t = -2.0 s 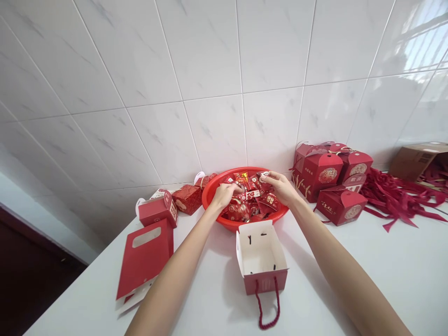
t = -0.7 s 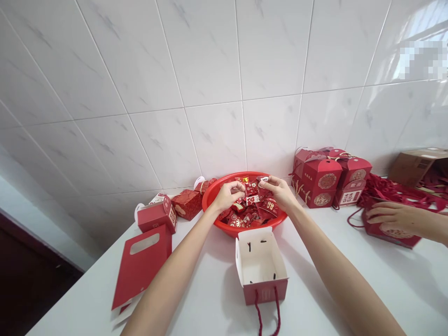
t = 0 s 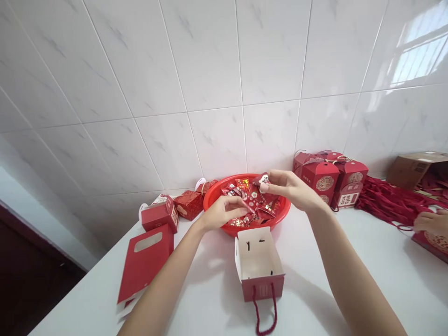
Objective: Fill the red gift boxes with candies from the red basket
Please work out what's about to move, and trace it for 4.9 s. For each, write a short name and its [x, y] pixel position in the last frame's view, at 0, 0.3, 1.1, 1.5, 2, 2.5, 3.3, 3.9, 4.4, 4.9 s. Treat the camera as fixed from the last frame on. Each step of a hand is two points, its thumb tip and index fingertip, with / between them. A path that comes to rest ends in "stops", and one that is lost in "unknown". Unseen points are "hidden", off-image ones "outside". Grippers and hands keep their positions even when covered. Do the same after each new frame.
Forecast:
red gift box with dark red rope handle: [260, 267] [260, 267] [259, 271] [261, 275] [263, 277] [265, 276] [261, 288] [264, 287] [331, 214] [330, 211]
handful of red wrapped candies: [266, 189] [255, 249] [245, 276] [245, 276] hidden hidden hidden hidden hidden hidden
left hand: [249, 212]/[251, 213] [241, 241]/[246, 247] [239, 267]/[247, 253] [241, 271]/[246, 268] [250, 289]/[254, 275] [267, 281]/[263, 249] [268, 277]/[253, 271] [263, 256]/[254, 264] [237, 228]/[232, 236] [181, 207]/[178, 214]
right hand: [260, 187]/[260, 190] [255, 237]/[262, 240] unknown

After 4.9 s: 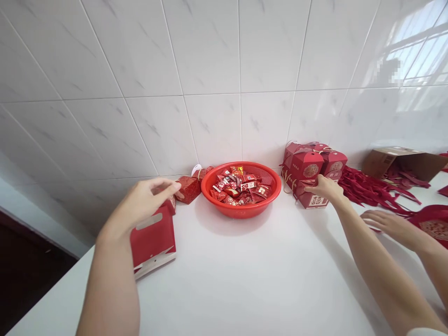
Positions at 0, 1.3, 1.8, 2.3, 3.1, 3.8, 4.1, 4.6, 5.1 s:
tall red gift box with oval window: [153, 243] [167, 244] [185, 239] [200, 235] [187, 242] [228, 238] [231, 245] [249, 236] [248, 234]
left hand: [184, 185]/[180, 192] [180, 213]/[166, 217] unknown

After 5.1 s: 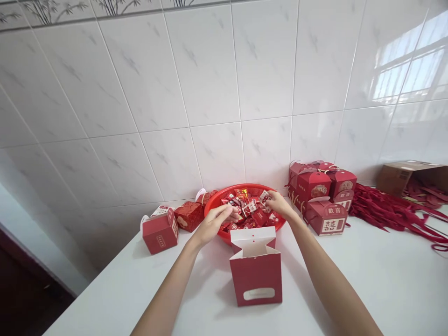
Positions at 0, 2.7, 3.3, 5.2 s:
bunch of candies with red and white patterned packet: [265, 198] [267, 188] [271, 188] [267, 189]
left hand: [235, 208]/[239, 215] [260, 224]/[267, 224] [254, 205]/[255, 199] unknown
right hand: [265, 205]/[260, 200] [263, 189]/[266, 187] [264, 187]/[268, 186] [263, 195]/[265, 188]

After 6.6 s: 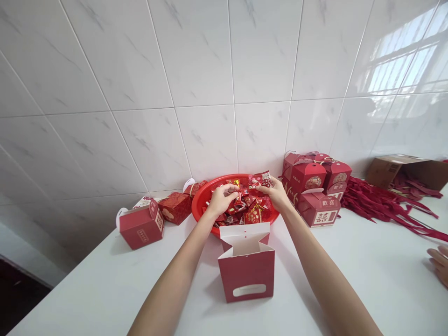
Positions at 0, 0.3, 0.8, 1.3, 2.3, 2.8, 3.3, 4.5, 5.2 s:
bunch of candies with red and white patterned packet: [260, 181] [260, 181] [258, 182] [241, 188] [256, 204] [249, 209] [251, 213] [244, 224] [234, 209]
left hand: [238, 193]/[240, 191] [237, 193]/[240, 191] [231, 183]/[235, 184] [227, 175]/[231, 179] [238, 242]/[244, 231] [238, 243]/[243, 232] [237, 243]/[240, 231] [236, 241]/[238, 239] [234, 226]/[242, 223]
right hand: [255, 187]/[257, 180] [255, 187]/[257, 180] [254, 186]/[255, 182] [239, 196]/[238, 187] [251, 218]/[242, 207] [248, 220]/[246, 214] [248, 225]/[246, 220] [240, 224]/[245, 228] [234, 208]/[242, 198]

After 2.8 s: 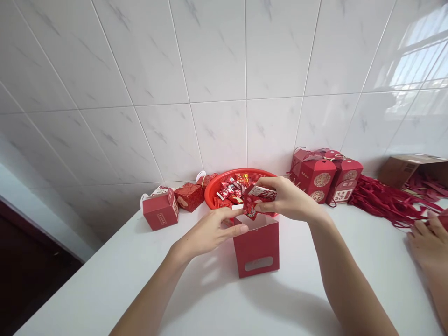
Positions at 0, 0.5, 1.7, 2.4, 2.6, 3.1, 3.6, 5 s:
bunch of candies with red and white patterned packet: [259, 197] [261, 200] [255, 209] [246, 196] [251, 209] [258, 219] [253, 212] hidden
left hand: [248, 226]/[253, 218] [247, 226]/[250, 217] [247, 224]/[248, 223] [246, 210]/[252, 209] [247, 218]/[257, 220] [245, 218]/[246, 232] [247, 231]/[254, 223] [245, 239]/[251, 227]
right hand: [258, 206]/[256, 201] [258, 210]/[256, 206] [251, 208]/[255, 213] [248, 193]/[253, 187] [250, 193]/[255, 195] [255, 207]/[249, 200] [261, 208]/[265, 209] [255, 224]/[250, 236]

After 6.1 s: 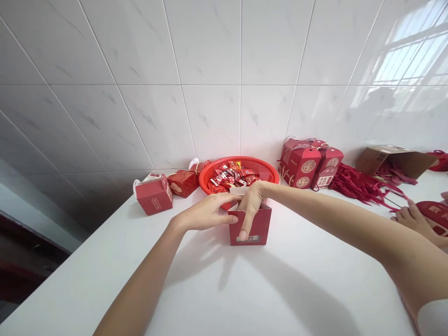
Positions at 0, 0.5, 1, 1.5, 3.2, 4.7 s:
tall red gift box with oval window: [250, 221] [250, 223] [250, 223] [247, 216] [317, 182] [317, 182]
small red gift box with white handle: [154, 194] [154, 194] [154, 194] [154, 194] hidden [238, 247]
bunch of candies with red and white patterned packet: [251, 237] [249, 240] [248, 238] [246, 232] hidden [304, 191]
left hand: [241, 219]/[246, 210] [240, 218]/[248, 204] [242, 218]/[248, 207] [237, 202]/[242, 185] unknown
right hand: [243, 247]/[249, 236] [248, 244]/[247, 233] [252, 239]/[253, 223] [253, 199]/[245, 184] [270, 169]/[268, 164] [263, 239]/[246, 222]

